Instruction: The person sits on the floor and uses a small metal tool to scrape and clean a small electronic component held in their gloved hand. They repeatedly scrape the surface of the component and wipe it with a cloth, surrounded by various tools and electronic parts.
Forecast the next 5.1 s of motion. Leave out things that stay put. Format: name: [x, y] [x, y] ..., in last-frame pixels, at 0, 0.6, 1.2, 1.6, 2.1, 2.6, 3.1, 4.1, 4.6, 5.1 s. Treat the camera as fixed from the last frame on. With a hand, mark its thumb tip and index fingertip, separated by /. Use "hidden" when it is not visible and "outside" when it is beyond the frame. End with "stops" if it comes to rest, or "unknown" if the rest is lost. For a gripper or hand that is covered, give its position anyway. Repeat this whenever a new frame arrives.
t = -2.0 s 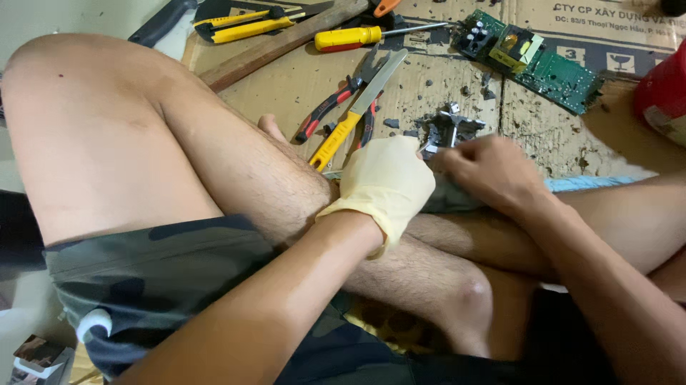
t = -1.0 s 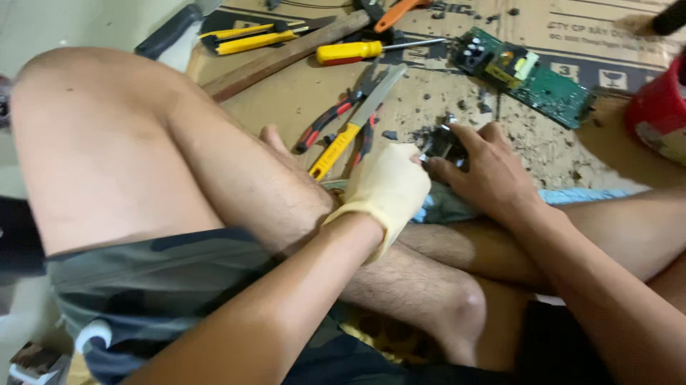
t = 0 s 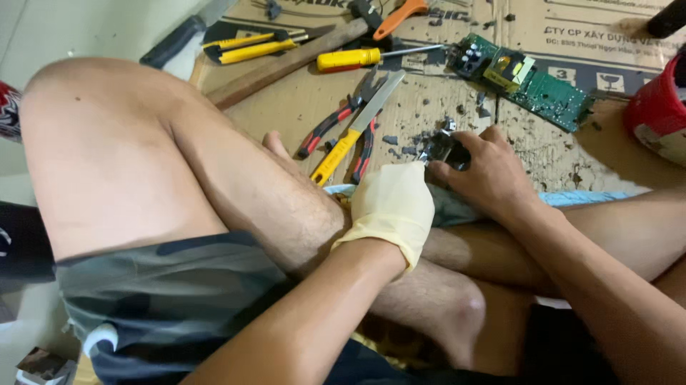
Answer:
small black and silver electronic component: [447, 150] [448, 150] [448, 148] [448, 147] [451, 150] [449, 151] [448, 152] [439, 152] [436, 160] [435, 154]
small thin screwdriver with orange handle: [423, 158] [425, 155] [427, 152] [428, 149] [440, 156] [432, 143] [420, 152] [400, 118] [419, 123] [405, 109]
left hand: [431, 172]/[421, 180] [429, 177]/[416, 183] [431, 166]/[420, 165] [430, 169]/[438, 164] [430, 162]/[432, 155] [416, 158]/[426, 170] [398, 162]/[417, 169] [426, 145]/[404, 144] [421, 154]/[416, 152] [412, 143]/[400, 143]
right hand: [433, 167]/[455, 136] [431, 165]/[453, 137] [436, 164]/[453, 135] [432, 163]/[453, 136] [443, 168]/[458, 141] [435, 164]/[455, 141] [448, 170]/[452, 129] [432, 167]/[451, 135] [436, 167]/[441, 151] [444, 164]/[443, 145]

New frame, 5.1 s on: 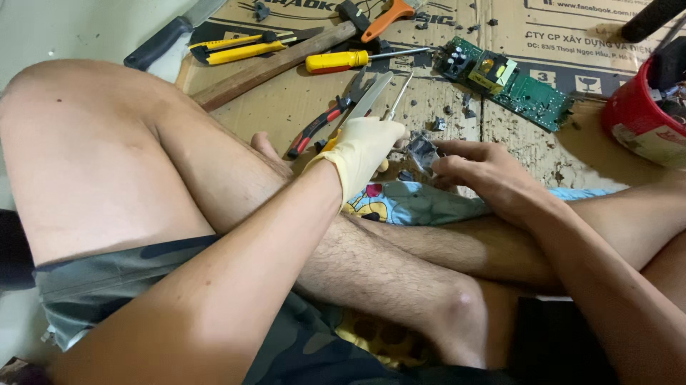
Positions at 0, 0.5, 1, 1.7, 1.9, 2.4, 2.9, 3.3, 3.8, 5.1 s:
small black and silver electronic component: [423, 153] [430, 154] [427, 161] [424, 158] [425, 155] [432, 152] [438, 151] [441, 156] [435, 152] [426, 156]
small thin screwdriver with orange handle: [393, 110] [407, 147] [405, 158] [407, 150] [416, 143] [433, 137] hidden hidden hidden [420, 134]
left hand: [401, 143]/[389, 143] [389, 137]/[387, 155] [393, 153]/[388, 165] [401, 152]/[393, 160] [402, 144]/[403, 159] [415, 135]/[412, 149] [419, 128]/[417, 139] [438, 120]/[430, 116] [422, 127]/[414, 133] [409, 129]/[408, 142]
right hand: [432, 163]/[431, 145] [441, 149]/[442, 136] [424, 158]/[440, 161] [431, 155]/[435, 154] [429, 161]/[431, 158] [432, 159]/[429, 159] [428, 158]/[428, 158] [430, 155]/[431, 159] [430, 153]/[429, 157] [426, 160]/[430, 159]

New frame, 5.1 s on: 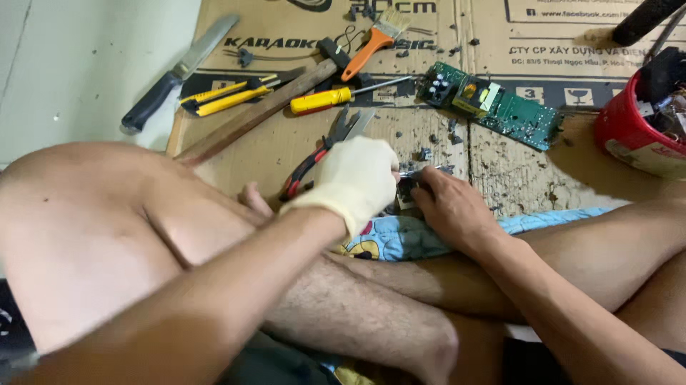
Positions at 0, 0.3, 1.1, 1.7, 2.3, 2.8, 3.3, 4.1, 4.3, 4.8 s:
small black and silver electronic component: [414, 186] [408, 186] [408, 188] [411, 183] [408, 157] [425, 178] [415, 191] [429, 177] [434, 176] [430, 183]
small thin screwdriver with orange handle: [401, 174] [393, 175] [389, 188] [386, 212] [371, 183] [378, 188] [388, 199] [400, 193] [399, 171] [404, 191]
left hand: [388, 172]/[391, 182] [386, 165]/[397, 168] [377, 188]/[392, 184] [378, 215]/[373, 220] [356, 190]/[360, 198] [366, 201]/[373, 196] [373, 206]/[383, 208] [397, 194]/[400, 207] [387, 183]/[401, 201] [391, 195]/[404, 191]
right hand: [414, 191]/[419, 188] [413, 189]/[420, 188] [421, 189]/[424, 188] [413, 205]/[422, 188] [414, 185]/[419, 144] [437, 169]/[433, 178] [425, 173]/[419, 195] [407, 194]/[415, 207] [410, 182]/[411, 207] [399, 190]/[406, 215]

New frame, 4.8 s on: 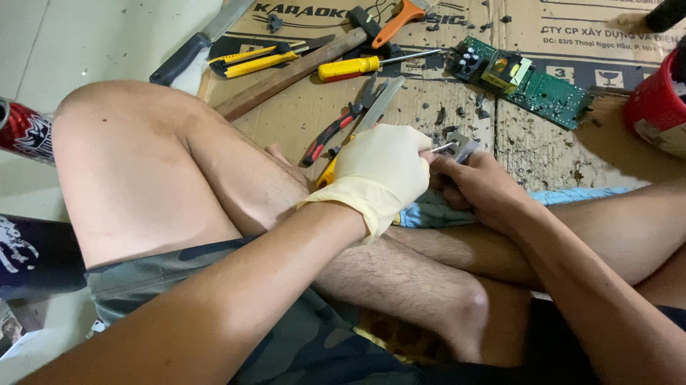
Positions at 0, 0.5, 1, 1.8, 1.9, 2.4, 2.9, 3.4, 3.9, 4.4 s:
small black and silver electronic component: [459, 149] [448, 154] [457, 155] [456, 158] [454, 155] [470, 145] [451, 151] [443, 153] [443, 160] [438, 156]
small thin screwdriver with orange handle: [435, 150] [430, 149] [438, 146] [464, 123] [468, 119] [490, 100] [432, 146] [434, 152] [422, 150] [410, 149]
left hand: [423, 151]/[434, 151] [417, 118]/[424, 112] [408, 140]/[409, 153] [436, 149]/[435, 158] [425, 151]/[425, 159] [483, 90]/[470, 114] [412, 138]/[411, 144] [423, 157]/[415, 160] [411, 156]/[406, 168] [387, 155]/[381, 158]
right hand: [426, 155]/[430, 182] [422, 169]/[432, 197] [427, 162]/[429, 182] [435, 172]/[436, 188] [430, 168]/[431, 185] [417, 168]/[427, 196] [422, 157]/[431, 187] [418, 161]/[425, 200] [410, 169]/[417, 204] [413, 167]/[423, 203]

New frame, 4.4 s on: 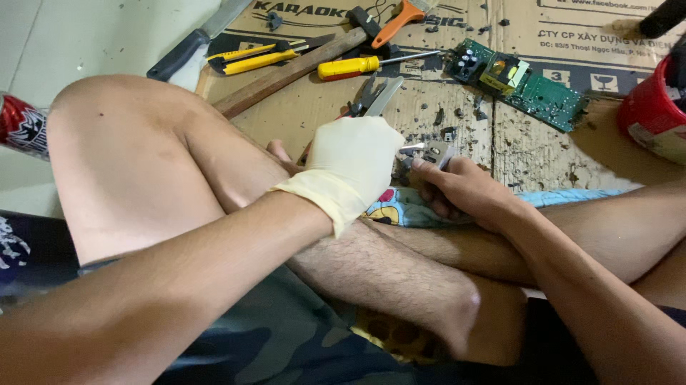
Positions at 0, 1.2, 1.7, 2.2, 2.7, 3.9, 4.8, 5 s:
small black and silver electronic component: [437, 155] [451, 153] [419, 162] [412, 164] [424, 142] [415, 146] [439, 147] [443, 145]
small thin screwdriver with orange handle: [409, 148] [389, 145] [397, 161] [407, 157] [404, 149] hidden [416, 156] [411, 157]
left hand: [386, 154]/[381, 157] [375, 156]/[394, 164] [375, 162]/[374, 169] [383, 157]/[381, 163] [395, 155]/[399, 169] [380, 174]/[374, 176] [406, 162]/[404, 169] [400, 160]/[399, 174]
right hand: [411, 166]/[422, 202] [435, 163]/[451, 158] [432, 172]/[429, 169] [414, 171]/[422, 168] [428, 152]/[441, 147] [411, 174]/[413, 163] [447, 140]/[444, 156] [431, 153]/[433, 161]

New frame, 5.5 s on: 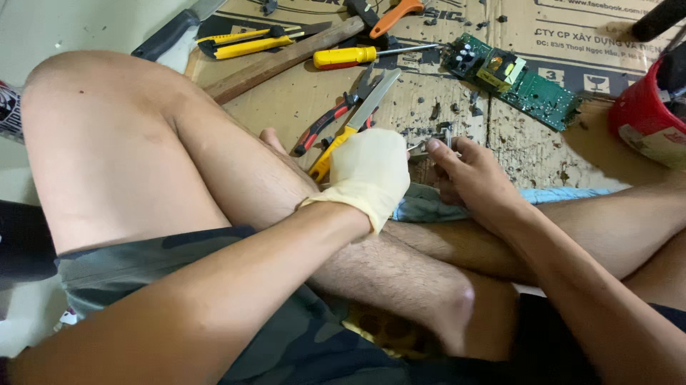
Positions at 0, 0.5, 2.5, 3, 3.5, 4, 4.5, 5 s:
small thin screwdriver with orange handle: [413, 148] [411, 146] hidden [407, 139] [406, 117] [422, 145] [406, 154] [411, 160]
left hand: [397, 153]/[387, 162] [409, 144]/[388, 158] [386, 179]/[388, 175] [406, 151]/[394, 164] [396, 130]/[396, 143] [405, 152]/[402, 162] [389, 162]/[397, 166] [388, 171]/[399, 182]
right hand: [431, 140]/[429, 155] [433, 132]/[430, 149] [417, 144]/[434, 150] [466, 122]/[455, 135] [469, 128]/[451, 136] [450, 152]/[449, 144] [449, 138]/[451, 142] [458, 148]/[455, 136]

